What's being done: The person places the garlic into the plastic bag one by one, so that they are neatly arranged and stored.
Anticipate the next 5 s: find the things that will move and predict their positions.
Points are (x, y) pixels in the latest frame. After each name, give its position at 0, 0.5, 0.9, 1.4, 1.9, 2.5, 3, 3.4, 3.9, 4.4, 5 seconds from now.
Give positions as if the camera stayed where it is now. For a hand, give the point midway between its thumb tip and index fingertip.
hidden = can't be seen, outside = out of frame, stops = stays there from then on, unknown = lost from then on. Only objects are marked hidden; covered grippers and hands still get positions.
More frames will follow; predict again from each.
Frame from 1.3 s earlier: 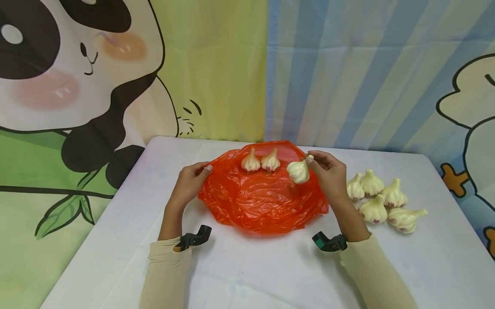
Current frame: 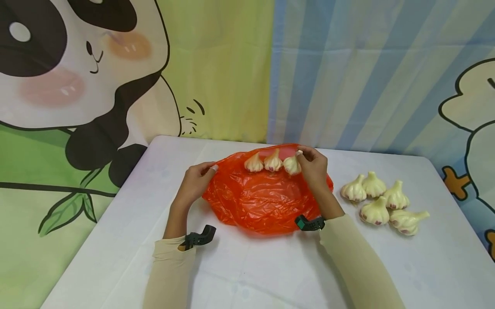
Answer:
right hand: (296, 150) (295, 150) (298, 150) (297, 150) (301, 145) (305, 151) (334, 162) (358, 175) (386, 186) (386, 194) (379, 197)

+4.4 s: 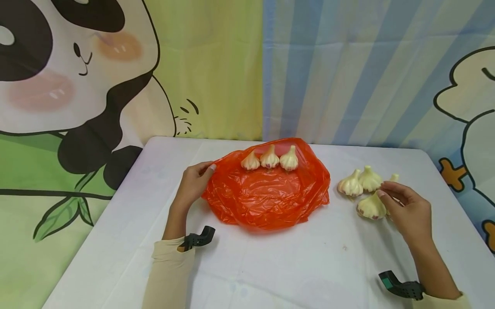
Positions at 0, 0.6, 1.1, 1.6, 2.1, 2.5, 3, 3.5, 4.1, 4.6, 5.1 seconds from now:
white garlic bulb: (371, 207) (370, 207) (370, 207) (367, 204) (359, 194) (352, 189) (343, 183) (331, 173) (314, 166) (293, 162) (283, 163)
right hand: (383, 189) (376, 192) (378, 192) (378, 189) (370, 179) (363, 174) (354, 167) (343, 158) (324, 150) (302, 147) (289, 147)

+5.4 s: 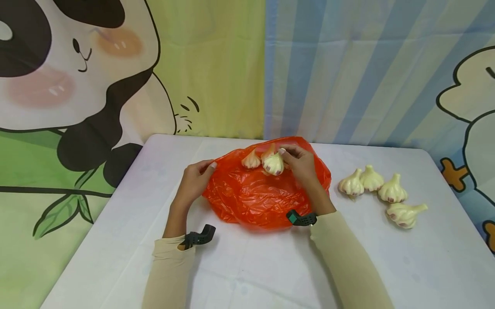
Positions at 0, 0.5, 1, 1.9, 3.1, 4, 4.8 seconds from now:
white garlic bulb: (273, 164) (260, 167) (253, 170) (247, 175) stops
right hand: (280, 148) (263, 151) (255, 154) (246, 160) (252, 159) (283, 159) (319, 158)

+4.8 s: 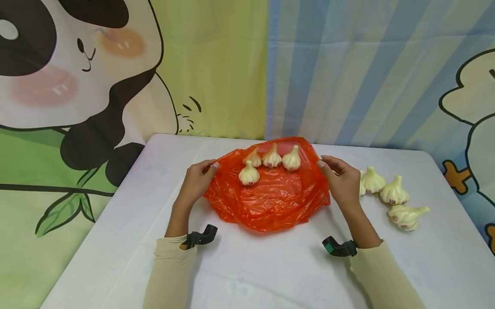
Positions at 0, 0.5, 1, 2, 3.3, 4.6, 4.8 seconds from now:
white garlic bulb: (361, 186) (361, 186) (361, 186) (350, 186) (349, 181) (326, 166) (318, 165)
right hand: (320, 159) (343, 160) (362, 161) (356, 169) (354, 165) (334, 149) (324, 149)

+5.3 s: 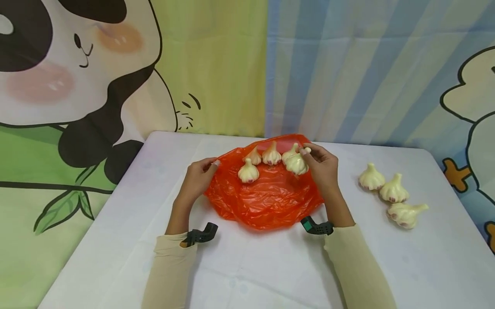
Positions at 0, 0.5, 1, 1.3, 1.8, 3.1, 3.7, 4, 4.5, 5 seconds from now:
white garlic bulb: (298, 164) (284, 163) (275, 168) (269, 172) stops
right hand: (301, 148) (289, 148) (275, 153) (269, 157) (269, 158) (304, 164) (331, 168) (349, 173) (379, 179) (414, 183)

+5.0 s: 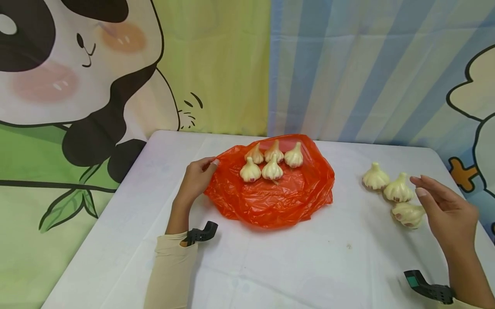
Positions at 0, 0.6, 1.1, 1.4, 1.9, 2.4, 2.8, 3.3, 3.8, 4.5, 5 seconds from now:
long-stemmed garlic bulb: (408, 215) (408, 215) (408, 215) (409, 215) (412, 212) (404, 202) (392, 192) (363, 180) (351, 172) (322, 161) (305, 163)
right hand: (419, 183) (449, 200) (427, 205) (428, 207) (433, 203) (424, 193) (413, 182) (381, 170) (366, 161) (334, 148) (315, 149)

